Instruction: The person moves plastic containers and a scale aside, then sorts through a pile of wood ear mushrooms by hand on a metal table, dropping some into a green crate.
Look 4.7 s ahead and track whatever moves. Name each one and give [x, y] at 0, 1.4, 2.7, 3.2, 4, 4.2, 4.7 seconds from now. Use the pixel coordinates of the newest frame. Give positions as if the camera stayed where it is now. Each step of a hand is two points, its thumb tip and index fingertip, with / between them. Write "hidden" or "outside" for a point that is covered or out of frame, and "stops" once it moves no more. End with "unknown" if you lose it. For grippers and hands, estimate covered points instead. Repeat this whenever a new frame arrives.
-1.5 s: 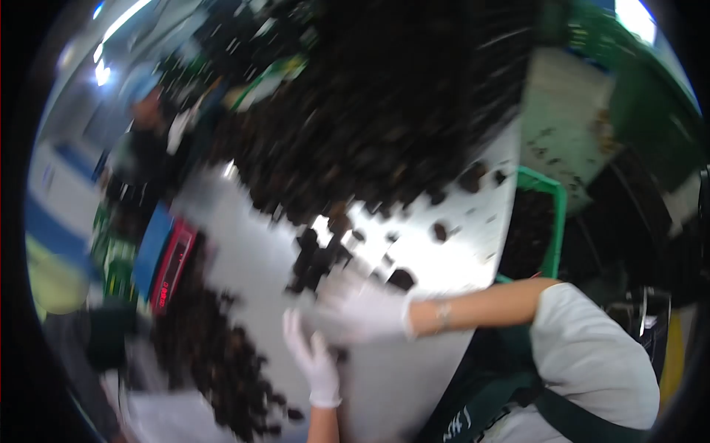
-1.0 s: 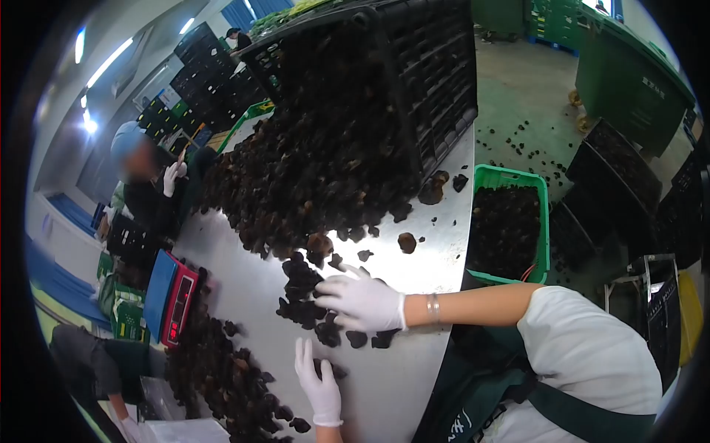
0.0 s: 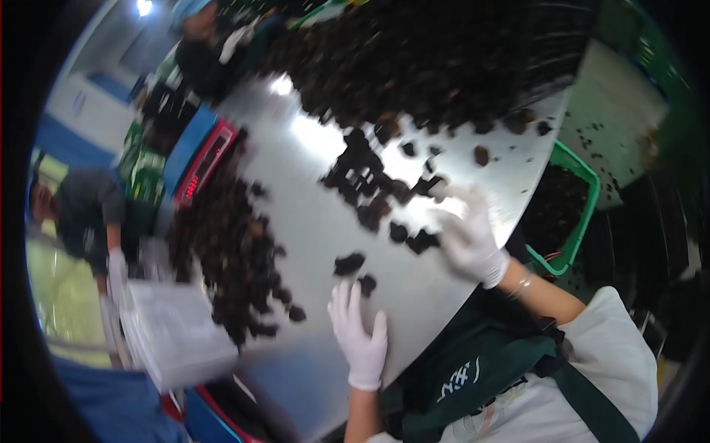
left hand: [377, 316]/[356, 284] [370, 314]/[345, 286] [378, 296]/[340, 260] [358, 294]/[312, 265] unknown
right hand: [446, 231]/[432, 212] [484, 214]/[477, 198] [355, 251]/[347, 230] [411, 227]/[407, 218] [343, 185]/[333, 162] [332, 245]/[314, 232] [370, 145]/[364, 143]

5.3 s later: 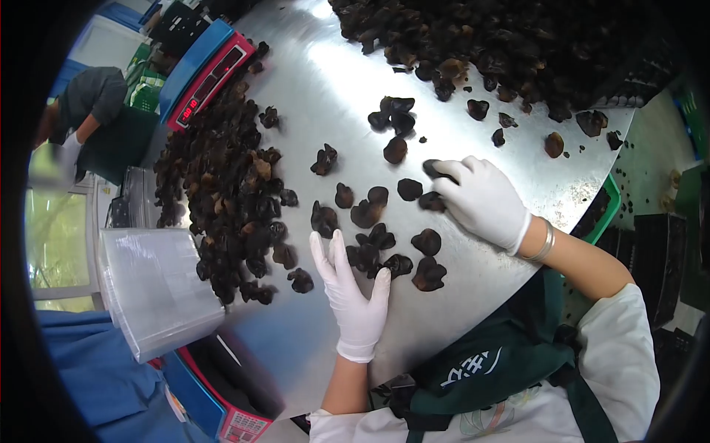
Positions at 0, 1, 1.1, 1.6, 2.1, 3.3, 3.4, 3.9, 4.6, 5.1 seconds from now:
left hand: [384, 270]/[336, 232] [357, 280]/[329, 240] [350, 279]/[319, 242] [323, 279]/[285, 249] [313, 276]/[273, 251] [435, 268]/[426, 221] [451, 228]/[438, 179] [339, 131]/[315, 112] [434, 204]/[446, 155] [378, 271]/[361, 230]
right hand: [446, 204]/[436, 186] [385, 136]/[384, 110] [357, 172]/[351, 150] [447, 265]/[407, 191] [292, 195]/[271, 161] [625, 172]/[626, 177] [617, 152]/[616, 163] [491, 92]/[484, 69] [509, 174]/[510, 131] [464, 120]/[463, 96]

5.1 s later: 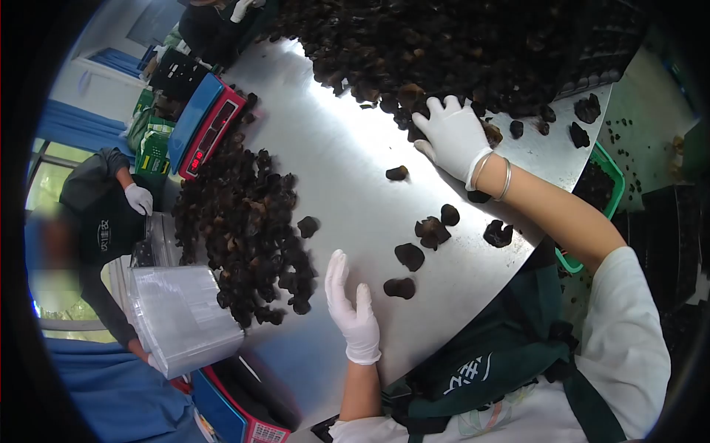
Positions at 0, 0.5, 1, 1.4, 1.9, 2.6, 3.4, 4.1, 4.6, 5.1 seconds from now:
ragged black wood ear mushroom: [498, 234] [498, 234] [498, 234] [498, 234] [564, 189] hidden hidden hidden hidden hidden
left hand: [361, 289]/[341, 255] [357, 287]/[326, 256] [356, 280]/[328, 251] [354, 278]/[333, 251] [363, 282]/[346, 254] [313, 287]/[292, 269] [431, 314]/[422, 282] [340, 234]/[322, 201] [405, 237]/[379, 197] [389, 275]/[362, 245]
right hand: [425, 143]/[420, 120] [579, 103]/[583, 90] [542, 175]/[529, 153] [593, 164]/[587, 144] [562, 203]/[564, 183] [392, 186]/[385, 172] [312, 193]/[308, 174] [430, 191]/[415, 160] [447, 277]/[433, 250] [413, 171]/[405, 164]

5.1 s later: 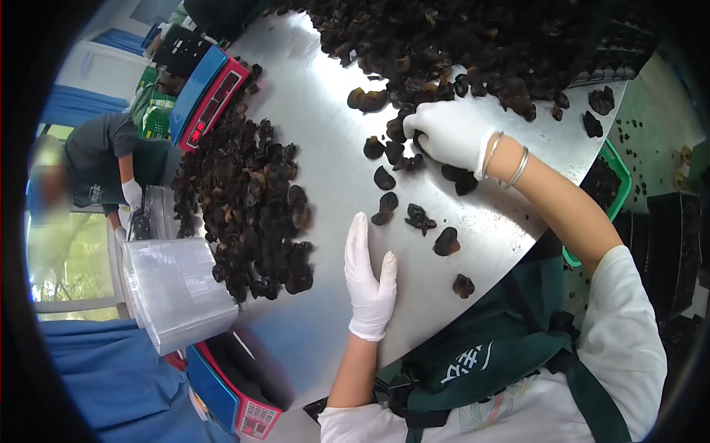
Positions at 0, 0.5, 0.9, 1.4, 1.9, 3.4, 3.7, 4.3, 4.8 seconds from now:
left hand: [390, 251]/[363, 219] [389, 257]/[384, 245] [387, 258]/[383, 242] [388, 257]/[385, 239] [389, 255]/[385, 238] [360, 219]/[349, 182] [344, 224]/[338, 193] [295, 217]/[295, 202] [374, 195]/[373, 168]
right hand: [420, 145]/[412, 137] [404, 175]/[385, 153] [420, 184]/[391, 168] [450, 215]/[430, 205] [478, 240]/[457, 198] [393, 195]/[378, 168] [364, 155]/[347, 138] [417, 139]/[409, 129] [343, 144]/[332, 136]

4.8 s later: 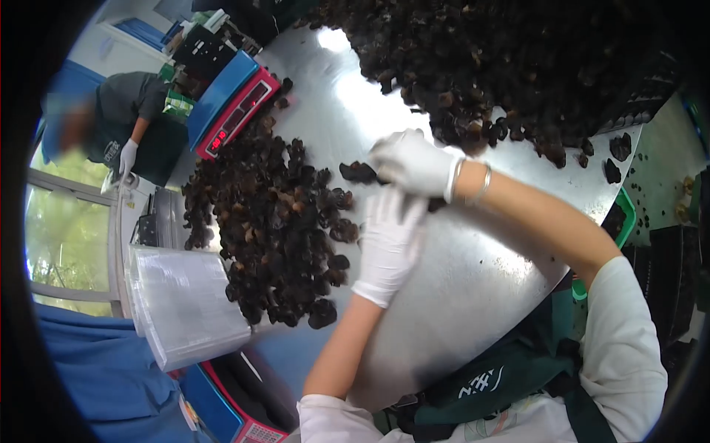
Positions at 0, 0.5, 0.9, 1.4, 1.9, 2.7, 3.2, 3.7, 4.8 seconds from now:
broad black wood ear mushroom: hidden [455, 180] [455, 180] [455, 180] [462, 171] [408, 285] hidden hidden hidden
handful of brown wood ear mushrooms: hidden [480, 164] [480, 164] [500, 171] [544, 185] [365, 232] stops
left hand: [414, 231]/[417, 206] [363, 221]/[357, 184] [388, 212]/[386, 183] [387, 262]/[382, 227] [459, 183]/[457, 168] [391, 290]/[388, 266] [338, 293]/[329, 273] [409, 305]/[412, 290] [417, 306]/[421, 281]
right hand: [386, 177]/[374, 167] [527, 152]/[521, 132] [525, 145]/[514, 121] [502, 179]/[501, 167] [577, 163]/[541, 167] [421, 221]/[396, 195] [522, 203]/[518, 195] [390, 190]/[389, 161] [556, 223]/[562, 181]

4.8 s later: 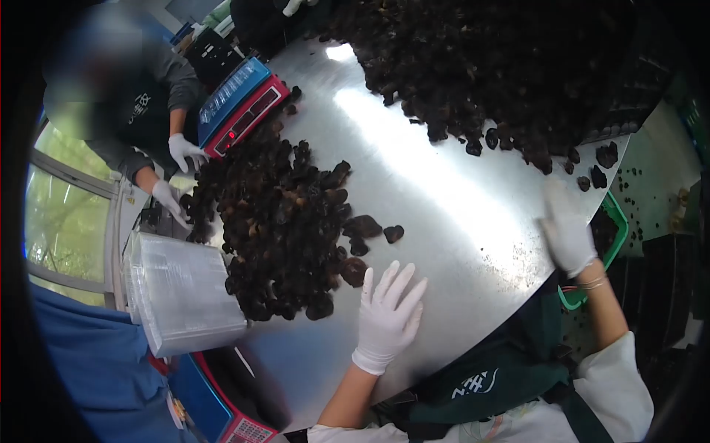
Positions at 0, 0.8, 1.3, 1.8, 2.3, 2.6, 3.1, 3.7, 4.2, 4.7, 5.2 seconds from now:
clump of dark wood ear mushrooms: hidden hidden hidden [495, 251] [495, 247] [477, 270] [474, 273] [497, 255] [430, 286] stops
left hand: [411, 298]/[415, 273] [289, 190]/[288, 169] [443, 175]/[430, 143] [382, 244]/[360, 209] [476, 279]/[480, 264] [398, 288]/[402, 272] [389, 288]/[388, 272] [386, 288]/[388, 273] [426, 303]/[402, 256] [405, 293]/[376, 252] [397, 293]/[367, 256]
right hand: [543, 224]/[548, 185] [437, 119]/[427, 109] [480, 210]/[465, 176] [535, 193]/[535, 159] [510, 249]/[503, 225] [513, 238]/[510, 205] [482, 293]/[484, 266] [533, 247]/[502, 241] [445, 244]/[438, 210] [474, 213]/[463, 193] [470, 186]/[453, 180]

